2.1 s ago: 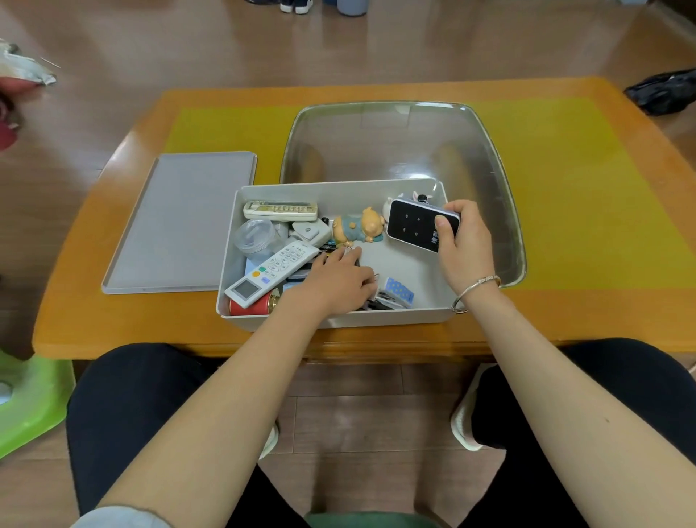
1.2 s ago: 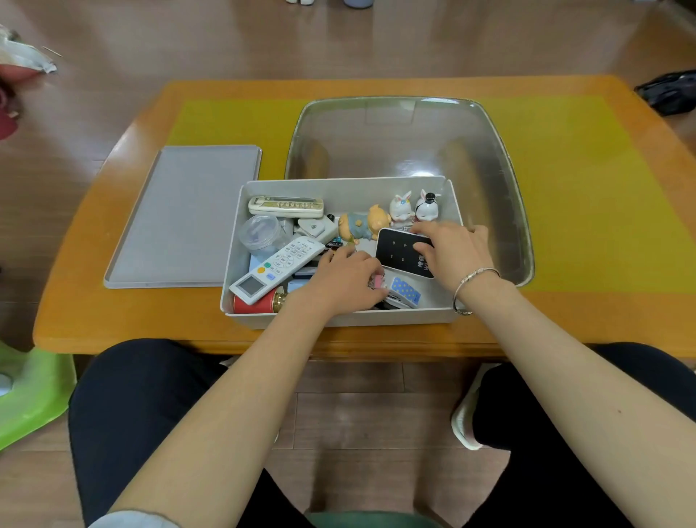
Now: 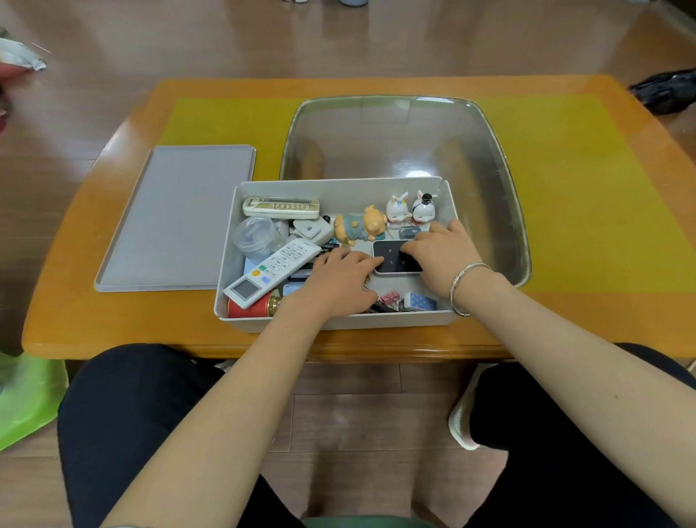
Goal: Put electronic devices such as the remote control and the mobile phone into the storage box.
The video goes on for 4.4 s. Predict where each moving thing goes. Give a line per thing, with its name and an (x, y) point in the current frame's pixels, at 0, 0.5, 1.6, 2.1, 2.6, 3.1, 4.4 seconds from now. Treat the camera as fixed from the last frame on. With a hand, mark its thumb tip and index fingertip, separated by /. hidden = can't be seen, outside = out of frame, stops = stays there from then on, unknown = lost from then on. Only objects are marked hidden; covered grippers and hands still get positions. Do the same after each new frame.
small blue patterned box: (420, 302) (420, 302) (420, 302) (420, 302) (415, 305) (377, 281) (380, 235)
white remote control with screen: (272, 272) (272, 272) (272, 272) (272, 272) (272, 272) (285, 259) (285, 256)
pink pen with grey cap: hidden hidden hidden hidden hidden (347, 295) (333, 277)
left hand: (371, 287)/(381, 250) (373, 289)/(384, 253) (384, 290)/(390, 265) (373, 285)/(388, 250) (341, 258)/(354, 234) (294, 255)/(255, 223) (298, 258)/(257, 220)
right hand: (424, 257)/(405, 251) (422, 259)/(416, 254) (418, 289)/(414, 258) (423, 285)/(413, 255) (410, 302)/(410, 285) (377, 285)/(375, 268) (357, 282)/(357, 278)

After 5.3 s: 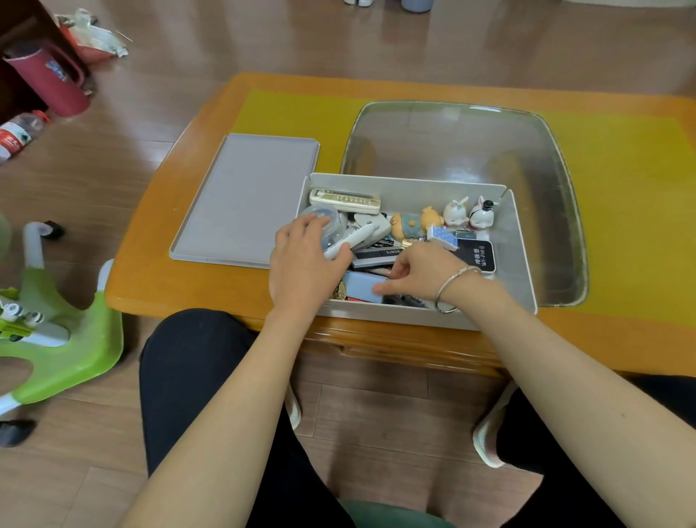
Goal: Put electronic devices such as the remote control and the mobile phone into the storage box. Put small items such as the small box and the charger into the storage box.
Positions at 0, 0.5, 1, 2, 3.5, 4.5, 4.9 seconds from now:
light blue charger: (364, 286) (381, 277) (442, 251) (449, 248) (446, 253) (447, 238) (452, 243)
white remote control with screen: (346, 242) (346, 241) (368, 254) (349, 260) stops
left hand: (344, 241)/(325, 214) (341, 239)/(325, 216) (364, 239)/(357, 213) (438, 261)/(430, 237) (433, 252)/(421, 242) (443, 257)/(436, 230) (440, 253)/(443, 236)
right hand: (372, 288)/(395, 289) (382, 276)/(400, 269) (445, 242)/(451, 237) (442, 265)/(447, 225) (459, 268)/(454, 238) (463, 257)/(467, 217) (435, 266)/(464, 221)

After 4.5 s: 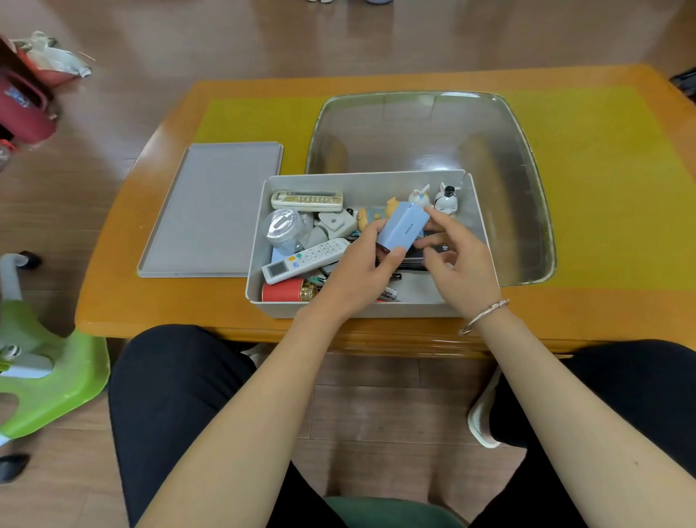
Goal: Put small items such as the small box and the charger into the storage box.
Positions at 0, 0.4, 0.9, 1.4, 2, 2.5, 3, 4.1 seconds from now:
light blue charger: (403, 228) (409, 233) (407, 240) (421, 257) (456, 280) (466, 282) (458, 277) (458, 277)
left hand: (403, 247)/(396, 221) (400, 244)/(404, 226) (399, 262)/(412, 213) (412, 282)/(418, 244) (442, 292)/(453, 247) (456, 279)/(452, 280) (452, 265)/(442, 258) (302, 204)/(318, 189)
right hand: (424, 245)/(423, 205) (397, 257)/(420, 209) (406, 262)/(412, 208) (475, 237)/(489, 205) (477, 237)/(473, 214) (480, 235)/(474, 212) (480, 235)/(474, 212) (459, 228)/(452, 208)

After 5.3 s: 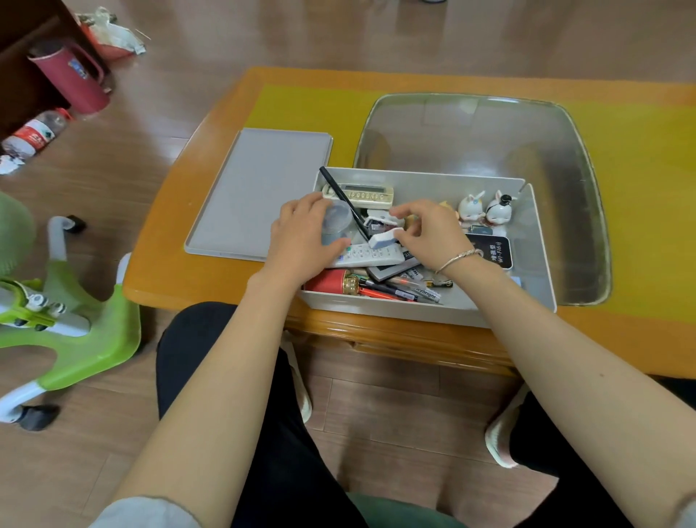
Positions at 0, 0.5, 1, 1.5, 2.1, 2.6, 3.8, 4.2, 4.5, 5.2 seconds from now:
light blue charger: (331, 244) (331, 244) (331, 244) (327, 241) (329, 241) (353, 199) (445, 247) (447, 243) (451, 245) (446, 255)
small blue patterned box: (386, 237) (411, 240) stops
small clear plastic container: (335, 219) (377, 209) (376, 219) stops
left hand: (347, 235)/(330, 195) (381, 232)/(370, 166) (316, 234)/(305, 201) (306, 244)/(302, 207) (305, 242)/(301, 205) (306, 243)/(305, 208) (425, 257)/(426, 221) (422, 257)/(423, 216) (438, 247)/(426, 215) (417, 230)/(424, 241)
right hand: (398, 229)/(391, 212) (413, 218)/(404, 198) (373, 216)/(371, 202) (338, 231)/(318, 232) (336, 231)/(316, 230) (365, 211)/(358, 179) (449, 253)/(449, 234) (445, 262)/(465, 237) (444, 267)/(470, 240) (437, 275)/(440, 237)

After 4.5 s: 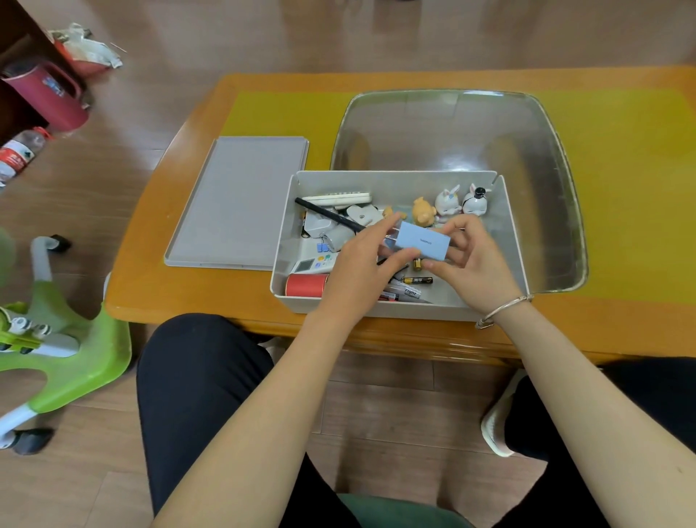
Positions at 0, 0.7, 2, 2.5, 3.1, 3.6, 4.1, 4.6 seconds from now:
light blue charger: (423, 241) (419, 251) (480, 230) (468, 241) (462, 241) (467, 259) (461, 286) (462, 284)
small clear plastic container: (340, 236) (340, 236) (328, 227) (319, 235) stops
left hand: (411, 243)/(399, 213) (389, 229)/(398, 238) (334, 236)/(325, 197) (458, 255)/(447, 238) (445, 299)/(435, 253) (422, 287)/(425, 264) (423, 285)/(426, 259) (464, 318)/(465, 281)
right hand: (419, 263)/(441, 235) (413, 272)/(414, 234) (481, 244)/(491, 212) (477, 251)/(474, 216) (469, 236)/(475, 214) (459, 251)/(461, 226) (470, 253)/(456, 252) (497, 259)/(465, 262)

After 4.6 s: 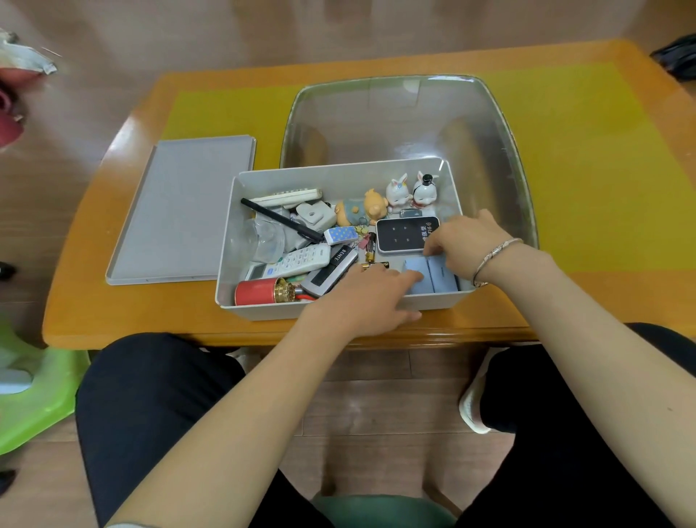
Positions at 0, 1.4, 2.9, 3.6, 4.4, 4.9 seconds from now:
white square charger: hidden hidden (254, 215) (294, 188) (350, 236) (349, 234)
small clear plastic container: (268, 238) (285, 245) (268, 248) (265, 244) (255, 252) (255, 252)
left hand: (420, 308)/(420, 270) (290, 247)/(284, 224) (287, 253)/(249, 232) (286, 252)/(247, 222) (353, 226)/(360, 222) (341, 223)/(354, 214)
right hand: (449, 245)/(420, 250) (360, 235)/(351, 228) (264, 212)/(272, 214) (309, 181)/(311, 186) (362, 240)/(366, 238) (348, 258)/(356, 206)

